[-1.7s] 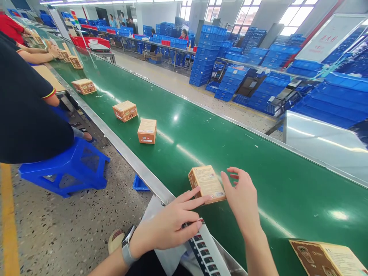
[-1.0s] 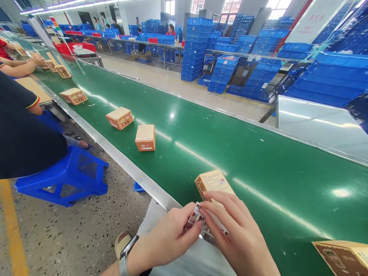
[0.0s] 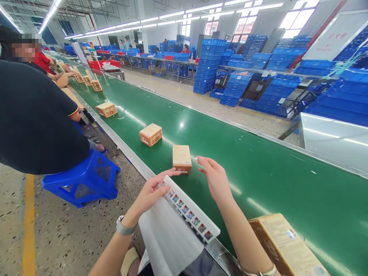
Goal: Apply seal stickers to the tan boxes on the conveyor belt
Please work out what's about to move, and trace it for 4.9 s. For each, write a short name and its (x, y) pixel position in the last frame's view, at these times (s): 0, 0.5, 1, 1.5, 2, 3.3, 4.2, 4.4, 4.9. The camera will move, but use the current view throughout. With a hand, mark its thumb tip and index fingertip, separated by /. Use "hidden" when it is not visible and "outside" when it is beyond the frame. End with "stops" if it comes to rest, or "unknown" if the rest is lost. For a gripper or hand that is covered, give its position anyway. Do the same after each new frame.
white sheet of seal stickers: (187, 213) (194, 216) (202, 230) (214, 244) (224, 226) (239, 263) (231, 260) (231, 260) (223, 261)
tan printed box: (182, 159) (191, 165) (198, 171) (211, 179) outside stops
left hand: (172, 186)/(177, 188) (187, 193)/(180, 200) (193, 206)/(183, 209) (202, 216)/(194, 222) (196, 197)/(195, 190) (240, 248)/(237, 254) (226, 242)/(216, 247) (227, 242)/(216, 247) (223, 256)/(217, 255)
right hand: (199, 158)/(197, 161) (198, 156)/(197, 160) (206, 164)/(207, 168) (227, 172)/(228, 173) (249, 239)/(246, 225) (245, 255)/(234, 256) (265, 260)/(248, 246) (269, 259)/(249, 254) (266, 198)/(255, 195)

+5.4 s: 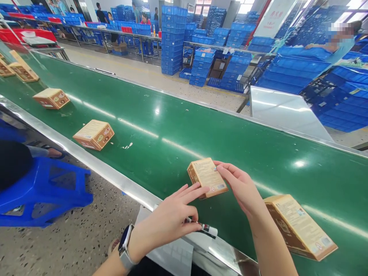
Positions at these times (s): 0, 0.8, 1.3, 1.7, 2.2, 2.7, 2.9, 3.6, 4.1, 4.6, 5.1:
white sheet of seal stickers: (195, 232) (213, 247) (231, 257) (211, 237) (202, 234) (152, 219) (152, 219) (173, 219) (186, 229) (196, 238) (197, 229)
tan printed box: (206, 177) (227, 189) (241, 196) (277, 217) (277, 217) (277, 217) (277, 217) hidden hidden hidden hidden
tan printed box: (94, 135) (94, 135) (94, 135) (94, 135) (94, 135) (94, 135) (94, 135) (162, 170) (173, 177) (188, 183) (200, 191)
left hand: (201, 229)/(195, 230) (222, 249)/(209, 245) (237, 258)/(222, 252) (208, 228)/(202, 231) (200, 222)/(193, 225) (151, 205)/(148, 214) (149, 207)/(146, 213) (173, 216)/(167, 219) (183, 225)/(177, 227) (195, 237)/(186, 237) (195, 236)/(190, 229)
right hand: (216, 164)/(213, 168) (232, 175)/(232, 181) (257, 180)/(264, 178) (223, 232)/(216, 216) (218, 222)/(211, 230) (175, 160)/(174, 152) (160, 149)/(161, 141) (170, 159)/(173, 161) (180, 165)/(183, 169) (200, 167)/(207, 163) (208, 223)/(200, 212)

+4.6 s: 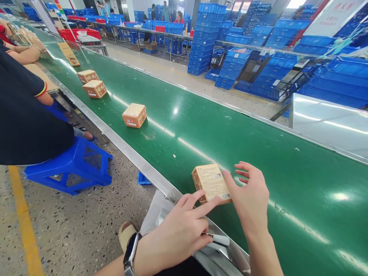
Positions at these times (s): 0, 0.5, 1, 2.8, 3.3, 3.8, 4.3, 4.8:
white sheet of seal stickers: (213, 242) (217, 233) (215, 237) hidden hidden (187, 199) (178, 213) (204, 223)
tan printed box: (212, 184) (225, 196) (225, 196) hidden hidden hidden hidden hidden
tan printed box: (135, 116) (135, 116) (135, 116) (135, 116) (135, 116) (135, 116) (135, 116) (216, 166)
left hand: (211, 240)/(202, 237) (215, 239)/(208, 230) (211, 238)/(207, 236) unknown
right hand: (227, 171)/(234, 168) (230, 230)/(222, 216) (236, 235)/(222, 226) unknown

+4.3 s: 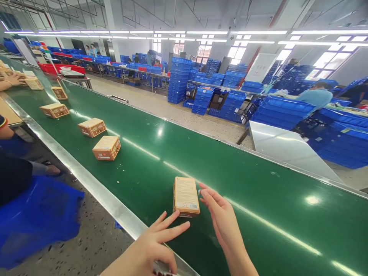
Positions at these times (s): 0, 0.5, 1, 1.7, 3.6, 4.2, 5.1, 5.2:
white sheet of seal stickers: (166, 271) outside outside outside (178, 274) (185, 252) outside outside
tan printed box: (186, 196) (199, 204) (212, 212) (234, 227) hidden hidden hidden hidden
tan printed box: (107, 148) (107, 148) (107, 148) (107, 148) (107, 148) (174, 194) (195, 207) (198, 208)
left hand: outside outside outside outside outside/(185, 275) (177, 249)/(176, 251) outside outside
right hand: (203, 190)/(198, 189) (207, 194)/(204, 195) (219, 201)/(218, 205) (258, 239)/(252, 232) (218, 213)/(210, 213) (183, 183)/(184, 185) (202, 194)/(204, 198) (207, 194)/(210, 195)

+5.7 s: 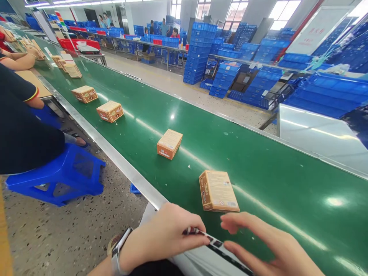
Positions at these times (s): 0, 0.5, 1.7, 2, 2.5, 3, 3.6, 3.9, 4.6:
white sheet of seal stickers: (216, 247) (201, 233) (191, 216) (193, 220) (204, 232) (215, 233) (203, 227) (201, 221) (168, 208)
tan printed box: (170, 144) (170, 144) (201, 164) (207, 168) (219, 174) (286, 226) stops
left hand: (208, 245)/(204, 242) (201, 224)/(198, 233) (188, 207)/(184, 209) (193, 210)/(186, 216) (202, 222)/(193, 225) (211, 225)/(206, 227) (200, 219)/(197, 227) (196, 212)/(194, 221) (157, 191)/(155, 198)
right hand: (227, 234)/(223, 222) (223, 229)/(208, 229) (212, 160)/(212, 162) (218, 165)/(218, 166) (230, 171)/(230, 176) (234, 209)/(231, 203) (222, 221)/(212, 216) (223, 221)/(212, 225) (188, 152)/(187, 153)

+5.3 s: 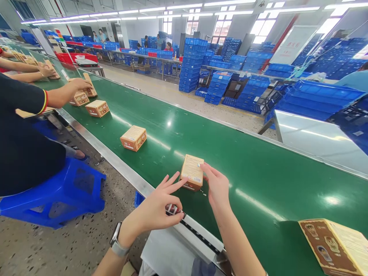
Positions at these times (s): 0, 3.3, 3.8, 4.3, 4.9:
white sheet of seal stickers: (193, 234) hidden hidden (239, 246) (232, 259)
tan printed box: (192, 172) hidden hidden outside outside

